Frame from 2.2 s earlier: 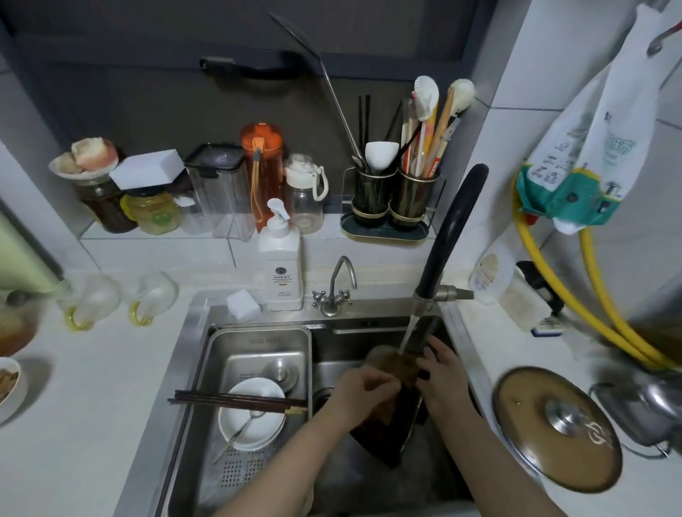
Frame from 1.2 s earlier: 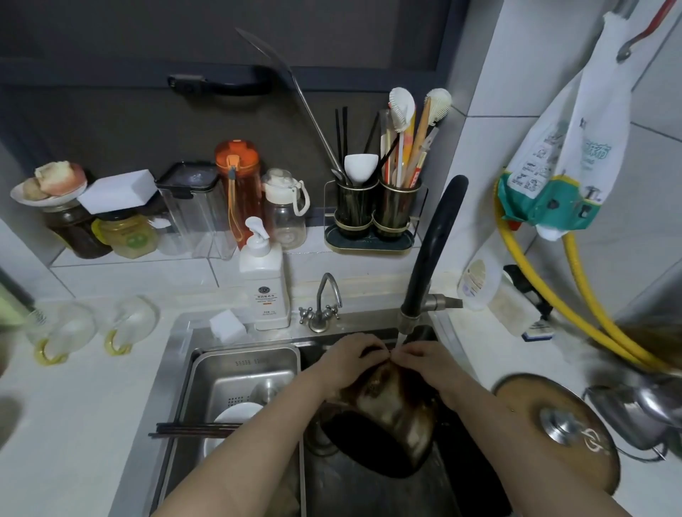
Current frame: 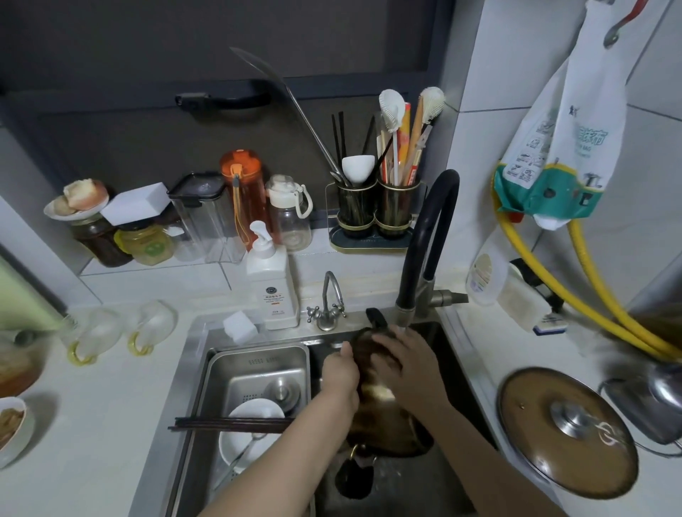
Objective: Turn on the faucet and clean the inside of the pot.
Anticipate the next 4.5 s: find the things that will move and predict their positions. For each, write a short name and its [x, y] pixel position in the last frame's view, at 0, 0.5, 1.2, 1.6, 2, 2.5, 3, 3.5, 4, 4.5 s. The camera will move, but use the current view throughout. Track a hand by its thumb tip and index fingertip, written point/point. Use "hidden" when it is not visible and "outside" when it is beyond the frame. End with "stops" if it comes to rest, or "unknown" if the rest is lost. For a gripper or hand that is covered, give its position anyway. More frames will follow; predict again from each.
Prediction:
steel pot with black handles: [386, 403] [377, 404] [411, 413] [399, 389] [388, 392] [393, 424] [401, 398] [383, 396] [395, 394] [406, 390]
left hand: [345, 342]/[360, 353] [319, 368]/[333, 363] [398, 358]/[403, 355] [409, 393]/[413, 378] [400, 419]/[405, 413] [373, 334]/[387, 363] [396, 426]/[404, 399] [395, 407]/[397, 420] [340, 358]/[338, 342] [370, 371]/[368, 353]
right hand: [374, 355]/[373, 340] [386, 333]/[389, 329] [400, 370]/[411, 344] [397, 348]/[394, 342] [390, 328]/[388, 326] [401, 397]/[390, 391] [393, 406]/[395, 366] [411, 373]/[410, 348] [435, 385]/[429, 357] [438, 352]/[432, 342]

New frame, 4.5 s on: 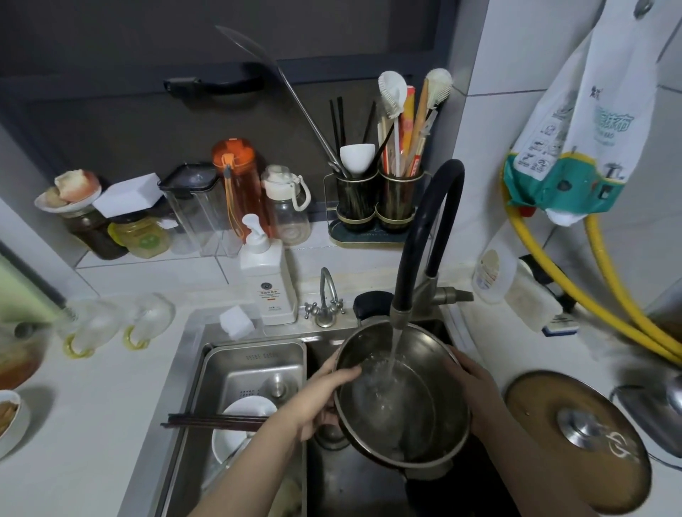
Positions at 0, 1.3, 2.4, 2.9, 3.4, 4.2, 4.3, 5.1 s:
steel pot with black handles: [403, 394] [378, 394] [342, 438] [354, 434] [369, 439] [378, 428] [385, 428] [412, 411]
left hand: [364, 374]/[363, 354] [335, 383]/[342, 385] [351, 460]/[351, 371] [388, 421]/[389, 357] [353, 391]/[355, 380] [329, 398]/[307, 386] [335, 395]/[311, 390] [342, 354]/[341, 364]
right hand: [438, 355]/[432, 344] [387, 404]/[380, 398] [393, 390]/[383, 371] [417, 390]/[409, 373] [379, 409]/[376, 398] [376, 483]/[371, 458] [384, 483]/[379, 460] [446, 511]/[420, 479]

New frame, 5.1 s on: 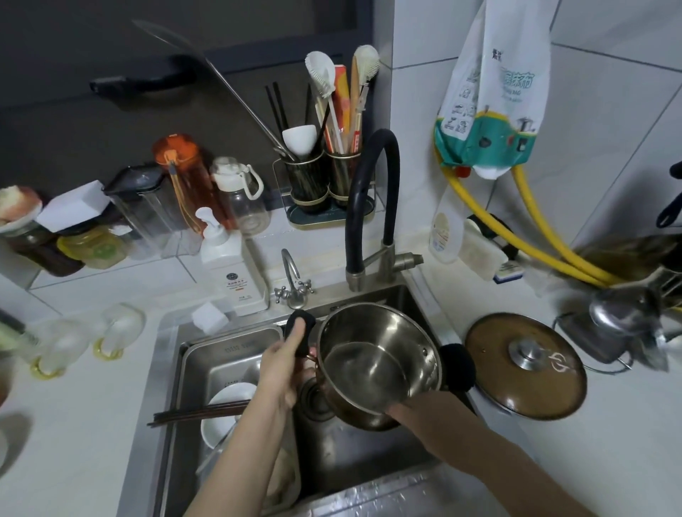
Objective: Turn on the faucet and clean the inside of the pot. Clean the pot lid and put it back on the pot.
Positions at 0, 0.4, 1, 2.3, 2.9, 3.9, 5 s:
steel pot with black handles: [377, 362] [418, 392] [569, 469] outside [616, 425] stops
brown glass pot lid: [524, 365] [524, 365] [524, 365] [524, 365] [525, 363] [380, 339] [372, 336]
left hand: [309, 324]/[310, 334] [343, 372]/[350, 372] [454, 444]/[469, 438] [558, 448]/[550, 436] [499, 380]/[486, 376] [355, 338]/[354, 327] [348, 334]/[349, 323]
right hand: [417, 441]/[392, 419] [460, 442]/[457, 440] outside/[661, 491] outside [532, 349]/[531, 328] [401, 301]/[399, 291] [398, 286]/[397, 286]

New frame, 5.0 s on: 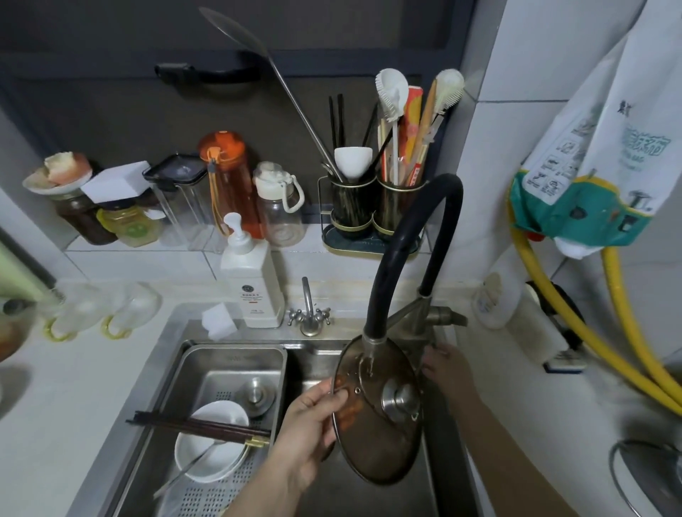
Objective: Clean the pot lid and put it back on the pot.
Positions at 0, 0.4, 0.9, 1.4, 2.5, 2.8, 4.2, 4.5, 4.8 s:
brown glass pot lid: [377, 408] [347, 415] [368, 411] [364, 401] [349, 428] [346, 428] [349, 418] [353, 408] [381, 428]
left hand: [350, 400]/[354, 385] [309, 403]/[322, 394] [352, 410]/[364, 408] [353, 454]/[359, 407] [325, 349]/[316, 353] [304, 368]/[306, 372] [304, 391]/[313, 389] [345, 360]/[350, 368] [378, 377]/[370, 351]
right hand: [424, 349]/[423, 349] [352, 412]/[362, 383] [390, 412]/[377, 412] [395, 419]/[411, 396] [414, 429]/[408, 396] [388, 407]/[378, 393] [310, 488]/[314, 460] [363, 431]/[361, 421] [410, 405]/[402, 401]

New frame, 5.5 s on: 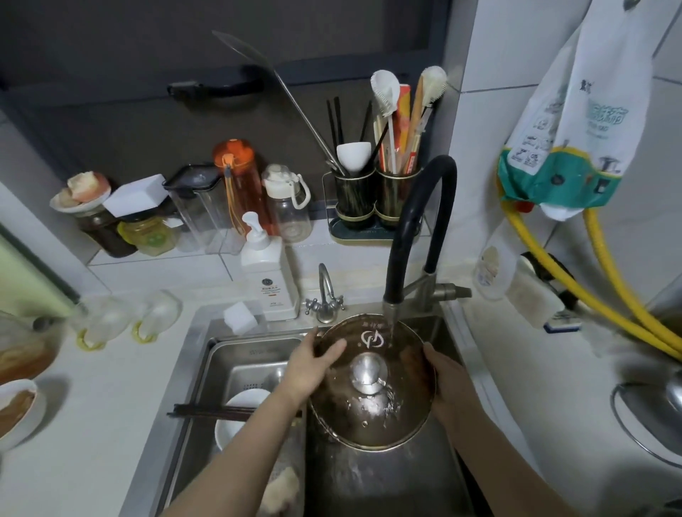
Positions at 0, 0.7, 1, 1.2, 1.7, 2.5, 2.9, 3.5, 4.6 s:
brown glass pot lid: [371, 382] [382, 385] [404, 373] [403, 370] [388, 350] [377, 372] [364, 400] [363, 425] outside
left hand: [347, 343]/[334, 327] [376, 354]/[376, 354] [408, 337]/[402, 341] [387, 330]/[388, 333] [347, 348]/[353, 347] [346, 360]/[350, 354] [359, 381]/[362, 370] [317, 424]/[323, 380] outside
right hand: [424, 346]/[404, 353] [398, 367]/[394, 357] [423, 359]/[417, 349] [423, 342]/[422, 333] [442, 307]/[463, 297] [391, 365]/[396, 345] [390, 404]/[387, 395] [367, 417]/[388, 386] outside

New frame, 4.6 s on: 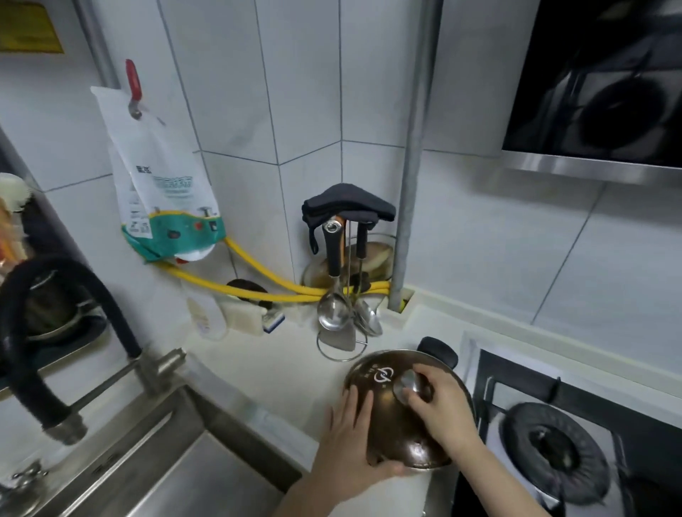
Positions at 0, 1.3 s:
left hand: [411, 466]/[369, 384] [398, 455]/[362, 388]

